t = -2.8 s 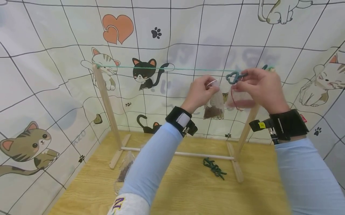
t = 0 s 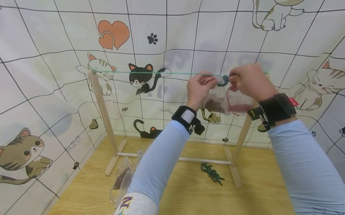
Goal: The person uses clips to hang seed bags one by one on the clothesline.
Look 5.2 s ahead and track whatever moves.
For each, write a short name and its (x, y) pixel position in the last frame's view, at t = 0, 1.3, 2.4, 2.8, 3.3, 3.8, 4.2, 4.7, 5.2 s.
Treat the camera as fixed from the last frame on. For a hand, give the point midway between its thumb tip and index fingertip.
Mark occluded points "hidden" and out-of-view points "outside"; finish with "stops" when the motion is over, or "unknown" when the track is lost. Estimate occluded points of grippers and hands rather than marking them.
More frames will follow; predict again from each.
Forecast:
mesh bag of brown seeds: (217, 100) (212, 107) stops
green plastic clip: (224, 81) (218, 88) stops
left hand: (218, 78) (185, 105) (158, 152) (160, 159) (165, 164) (169, 170) (181, 175) (199, 176) (199, 177)
right hand: (230, 80) (220, 84) (221, 153) (214, 163) (212, 166) (214, 170) (213, 174) (214, 176) (216, 173)

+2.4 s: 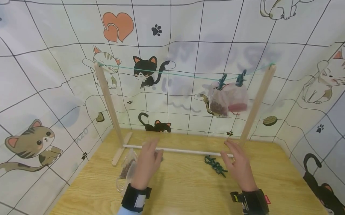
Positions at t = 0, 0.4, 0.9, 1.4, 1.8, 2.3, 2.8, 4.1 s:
green plastic clip: (216, 165) (216, 165) (216, 165) (216, 165) (216, 165) (214, 165) (217, 164) (195, 164)
left hand: (162, 145) (164, 152) (169, 157) (174, 162) (185, 168) (203, 169) (203, 169) (199, 167)
right hand: (226, 147) (218, 156) (216, 159) (218, 163) (217, 167) (218, 169) (220, 166) (198, 163)

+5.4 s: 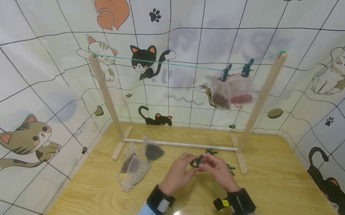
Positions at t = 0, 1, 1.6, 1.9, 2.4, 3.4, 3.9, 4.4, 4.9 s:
mesh bag of pale seeds: (137, 171) (137, 171) (137, 171) (137, 171) (139, 170) (153, 153) (168, 157) (180, 138) (189, 117)
green plastic clip: (197, 162) (196, 163) (197, 162) (199, 162) (199, 162) (201, 161) (206, 155) (215, 131) (214, 98)
left hand: (201, 164) (183, 160) (138, 156) (132, 166) (133, 174) (151, 145) (174, 144) (187, 126) (197, 99)
right hand: (201, 160) (200, 161) (201, 161) (203, 160) (203, 160) (205, 160) (210, 155) (220, 132) (220, 99)

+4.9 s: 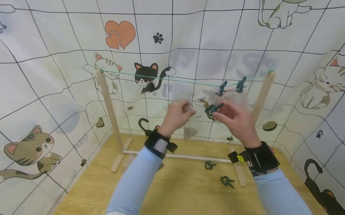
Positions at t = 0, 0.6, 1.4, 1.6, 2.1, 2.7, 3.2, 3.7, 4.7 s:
mesh bag of pale seeds: (189, 127) (194, 109) (194, 103) (193, 104) (192, 105) (194, 109) stops
green plastic clip: (212, 110) (205, 85) (197, 85) (196, 87) (194, 88) stops
left hand: (196, 111) (194, 90) (193, 82) (192, 82) (191, 84) (188, 92) (171, 105) (159, 130) (164, 158)
right hand: (217, 110) (209, 84) (202, 81) (201, 82) (198, 84) (198, 86) (204, 99) (221, 135) (226, 163)

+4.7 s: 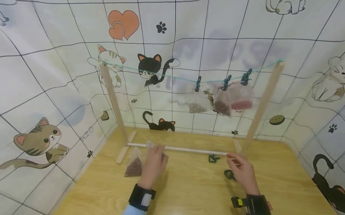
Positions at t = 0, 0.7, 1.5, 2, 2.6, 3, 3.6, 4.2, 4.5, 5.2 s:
green plastic clip: (229, 174) (229, 174) (229, 174) (228, 172) (228, 171) (229, 171) (221, 173) (220, 174) (211, 167) (206, 155)
left hand: (168, 151) (186, 162) (209, 166) (213, 173) (213, 174) (212, 173) (212, 172) (212, 172) (211, 166) (204, 155)
right hand: (230, 157) (233, 161) (233, 166) (231, 170) (228, 175) (228, 176) (224, 172) (223, 177) (214, 166) (211, 157)

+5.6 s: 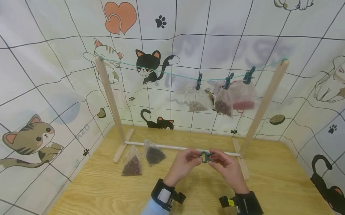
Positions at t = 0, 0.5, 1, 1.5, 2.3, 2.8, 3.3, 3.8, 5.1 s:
green plastic clip: (205, 157) (205, 158) (203, 160) (201, 162) (201, 161) (202, 161) (201, 161) (200, 162) (197, 132)
mesh bag of black seeds: (154, 154) (154, 154) (154, 154) (154, 154) (154, 154) (156, 154) (156, 154) (156, 152) (165, 141)
left hand: (204, 157) (203, 159) (201, 162) (184, 153) (152, 146) (154, 150) (156, 150) (159, 145) (171, 129)
right hand: (211, 156) (211, 157) (208, 159) (205, 161) (206, 161) (206, 162) (206, 162) (205, 162) (203, 134)

